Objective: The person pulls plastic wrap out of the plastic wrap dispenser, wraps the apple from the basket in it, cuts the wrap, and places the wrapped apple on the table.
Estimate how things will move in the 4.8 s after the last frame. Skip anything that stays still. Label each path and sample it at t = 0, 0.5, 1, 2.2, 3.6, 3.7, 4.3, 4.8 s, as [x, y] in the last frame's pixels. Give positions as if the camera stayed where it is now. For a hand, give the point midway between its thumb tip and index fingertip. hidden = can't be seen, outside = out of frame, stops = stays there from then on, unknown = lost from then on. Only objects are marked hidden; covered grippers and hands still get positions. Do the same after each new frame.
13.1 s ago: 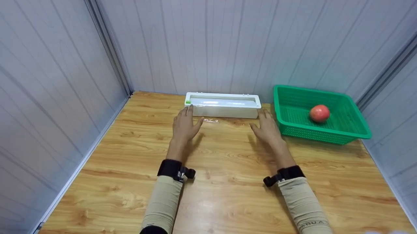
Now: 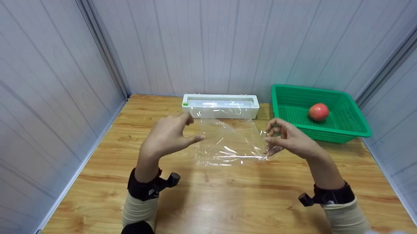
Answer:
clear plastic wrap sheet: [229, 140] [225, 149] [222, 150] [221, 157] stops
left hand: [198, 131] [220, 146] [214, 158] [211, 177] [207, 166] stops
right hand: [264, 136] [250, 162] [252, 171] [235, 157] [237, 156] [235, 156] [231, 162] [231, 163]

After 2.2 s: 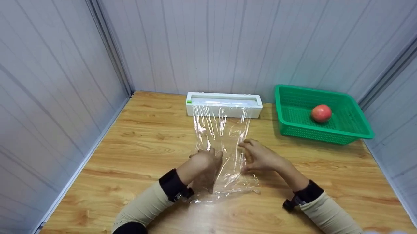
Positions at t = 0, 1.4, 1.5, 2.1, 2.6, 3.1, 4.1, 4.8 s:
left hand: [214, 174] [210, 164] stops
right hand: [238, 156] [239, 155] [238, 154] [233, 160] [233, 161] [233, 159] [309, 96] [323, 106]

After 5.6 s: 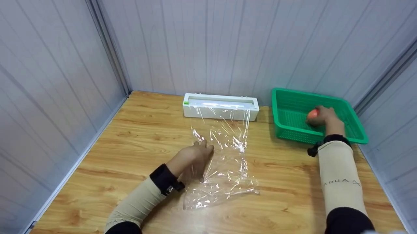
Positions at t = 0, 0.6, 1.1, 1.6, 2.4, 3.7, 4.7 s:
red apple: [315, 117] [315, 118] [316, 114] [313, 100] [290, 110] [231, 150] [219, 170]
right hand: [310, 111] [312, 111] [314, 110] [312, 97] [290, 110] [232, 149] [221, 170]

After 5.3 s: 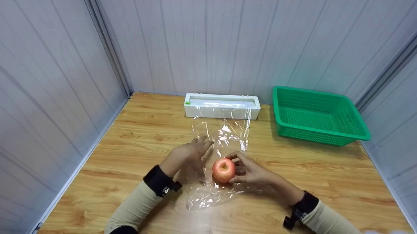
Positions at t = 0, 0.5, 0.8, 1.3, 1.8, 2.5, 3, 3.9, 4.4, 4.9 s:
clear plastic wrap sheet: [221, 157] [220, 157] [220, 157] [220, 157] [220, 157] [221, 156] [220, 153] [221, 146] stops
left hand: [207, 159] [210, 159] [209, 160] [205, 163] [197, 187] [194, 202] [193, 190] [195, 165] [197, 164] [197, 159]
right hand: [226, 169] [228, 169] [236, 169] [243, 175] [247, 186] [250, 186] [253, 186] [254, 171] [251, 168] [251, 165]

